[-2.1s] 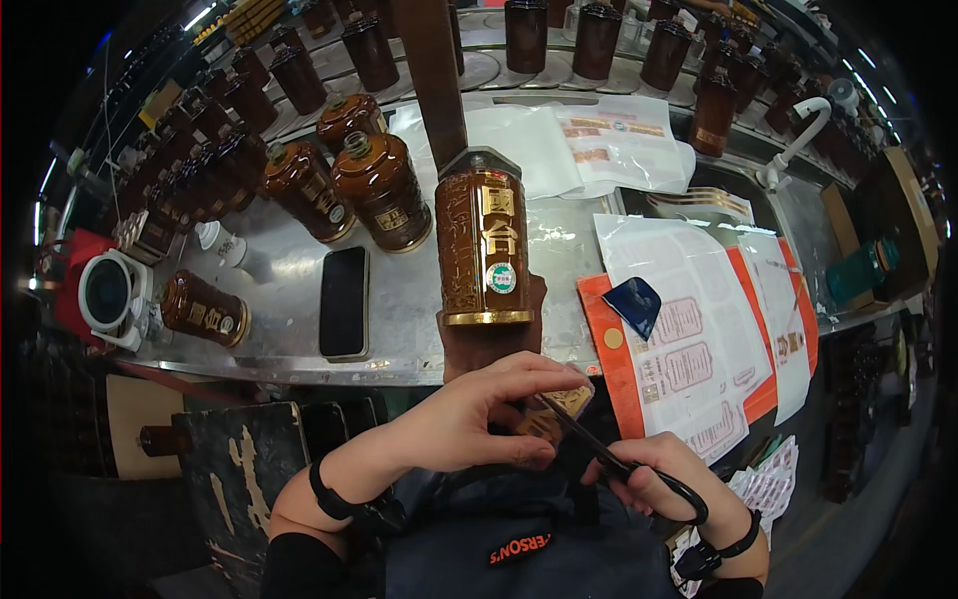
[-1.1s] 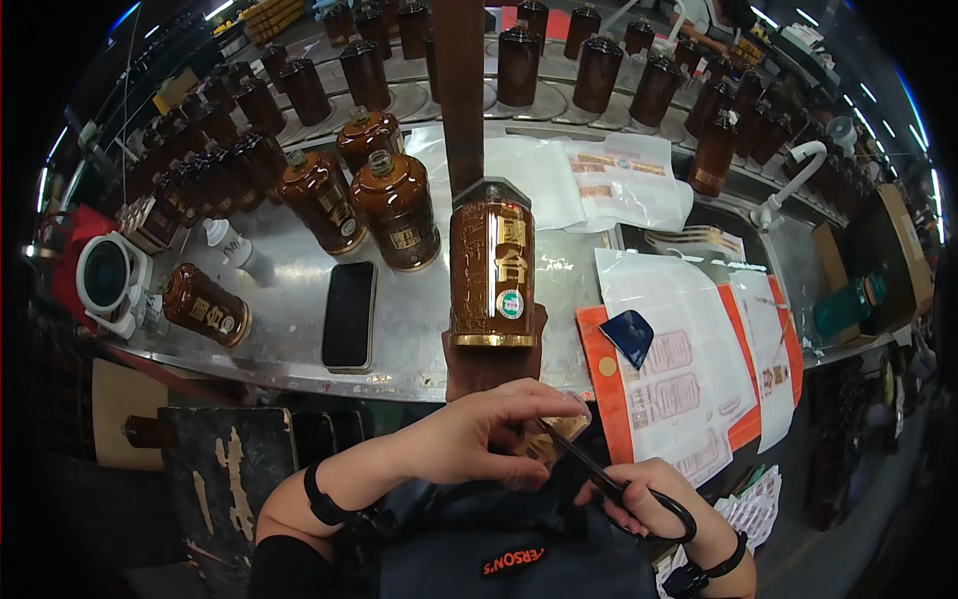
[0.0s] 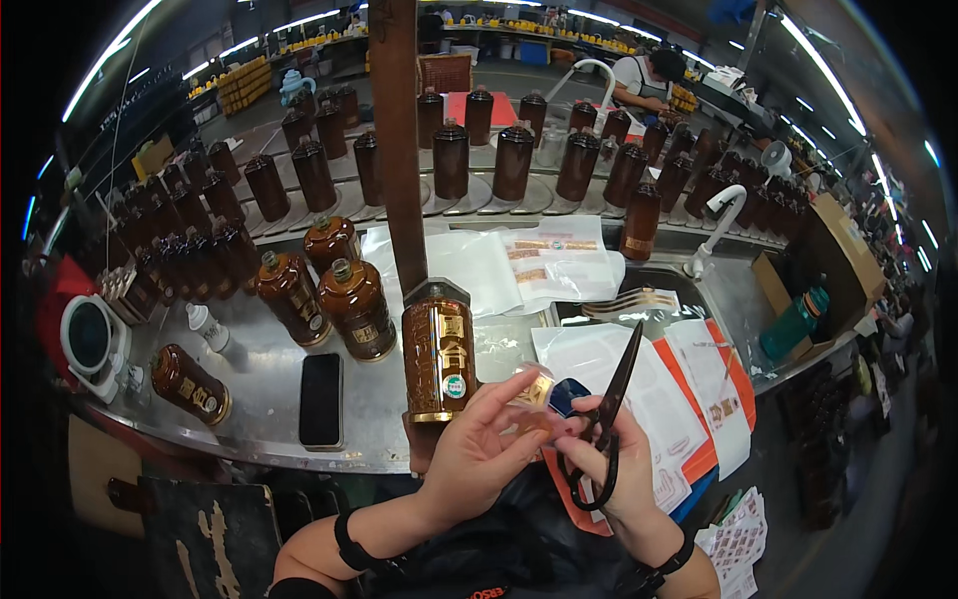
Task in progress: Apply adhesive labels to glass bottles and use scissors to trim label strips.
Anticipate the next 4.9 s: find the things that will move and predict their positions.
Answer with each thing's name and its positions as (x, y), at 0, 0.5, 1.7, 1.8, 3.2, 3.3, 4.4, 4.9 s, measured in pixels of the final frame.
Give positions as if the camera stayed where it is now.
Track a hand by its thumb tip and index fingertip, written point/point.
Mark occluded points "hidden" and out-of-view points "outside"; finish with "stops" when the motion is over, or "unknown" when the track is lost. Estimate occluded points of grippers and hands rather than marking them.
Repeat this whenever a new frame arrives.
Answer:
black scissors: (603, 422) (656, 409) (575, 491) (569, 494) (555, 465) (555, 466) (575, 491) (580, 493)
clear label strip with gold character: (530, 401) (602, 422) (501, 406) (503, 407) (511, 399) (513, 400) (510, 442) (513, 456)
round green and white label: hidden (616, 431) (520, 378) (522, 379) (553, 387) (555, 388) (550, 443) (548, 469)
left hand: (539, 439)/(534, 372) (529, 430)/(530, 404) (499, 404)/(508, 375) (498, 403)/(506, 373) (524, 420)/(511, 362) (523, 419)/(511, 361) (516, 457)/(532, 393) (513, 474)/(540, 408)
right hand: (561, 446)/(573, 403) (621, 424)/(630, 387) (613, 517)/(558, 478) (605, 527)/(546, 492) (559, 476)/(534, 474) (560, 474)/(533, 475) (602, 485)/(552, 503) (594, 491)/(562, 512)

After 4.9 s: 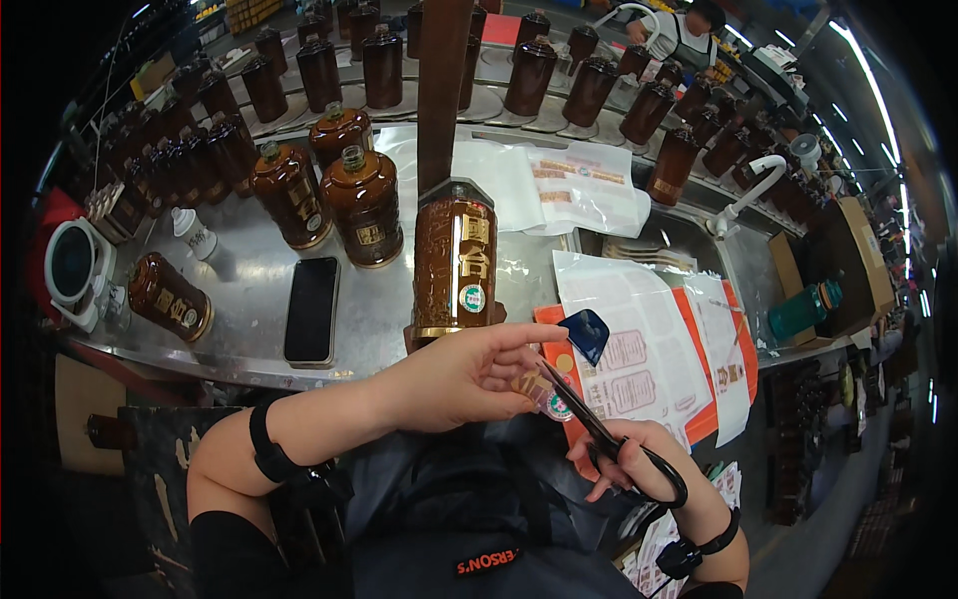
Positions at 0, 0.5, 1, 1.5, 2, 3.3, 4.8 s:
black scissors: (605, 439) (604, 439) (600, 437) (597, 388) (526, 331) (489, 326) (489, 326)
clear label strip with gold character: (533, 388) (532, 386) (531, 380) (530, 332) (451, 323) (476, 274) (473, 284)
round green and white label: (558, 406) (556, 407) (554, 401) (551, 347) (476, 339) (525, 325) hidden
left hand: (532, 409)/(567, 336) (535, 410)/(568, 346) (532, 403)/(567, 344) (532, 351)/(553, 295) (439, 340)/(486, 281) (454, 275)/(516, 219) (463, 279)/(416, 223)
right hand: (620, 437)/(575, 457) (614, 447)/(577, 457) (604, 440)/(572, 455) (605, 372)/(561, 400) (524, 350)/(540, 329) (549, 308)/(534, 276) (477, 289)/(503, 250)

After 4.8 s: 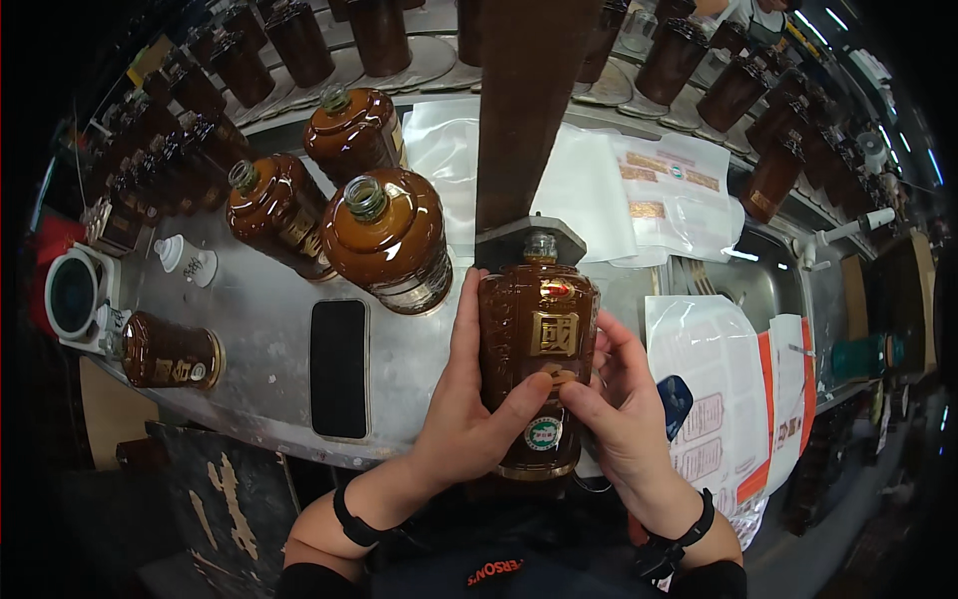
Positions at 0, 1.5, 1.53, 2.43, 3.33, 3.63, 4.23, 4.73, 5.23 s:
right hand: (561, 391)/(591, 312) (568, 393)/(597, 313) (570, 392)/(597, 312) (571, 387)/(598, 312) (567, 385)/(595, 311) (562, 388)/(592, 310) (567, 386)/(598, 309) (566, 381)/(592, 308) (590, 366)/(609, 304)

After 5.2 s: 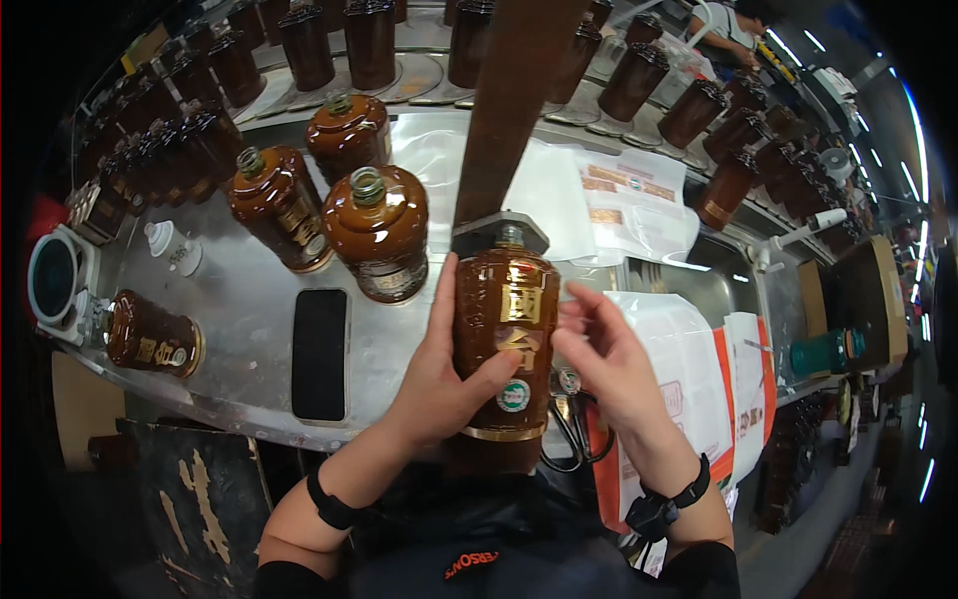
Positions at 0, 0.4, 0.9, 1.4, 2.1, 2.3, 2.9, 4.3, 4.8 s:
blue plastic scraper: (628, 378) (624, 380) (605, 355) (538, 365) (576, 381) (590, 370) (563, 415) (563, 390) (583, 400)
left hand: (514, 357)/(452, 260) (509, 358)/(455, 266) (524, 363)/(450, 273) (532, 397)/(457, 282) (529, 418)/(456, 292) (519, 394)/(458, 288) (475, 366)/(501, 363) (502, 383)/(519, 360) (495, 381)/(518, 360)
right hand: (555, 345)/(570, 293) (624, 406)/(640, 356) (613, 360)/(617, 333) (572, 374)/(550, 345) (603, 396)/(587, 372) (609, 378)/(604, 356) (580, 447)/(567, 410) (564, 404)/(562, 370) (584, 417)/(580, 383)

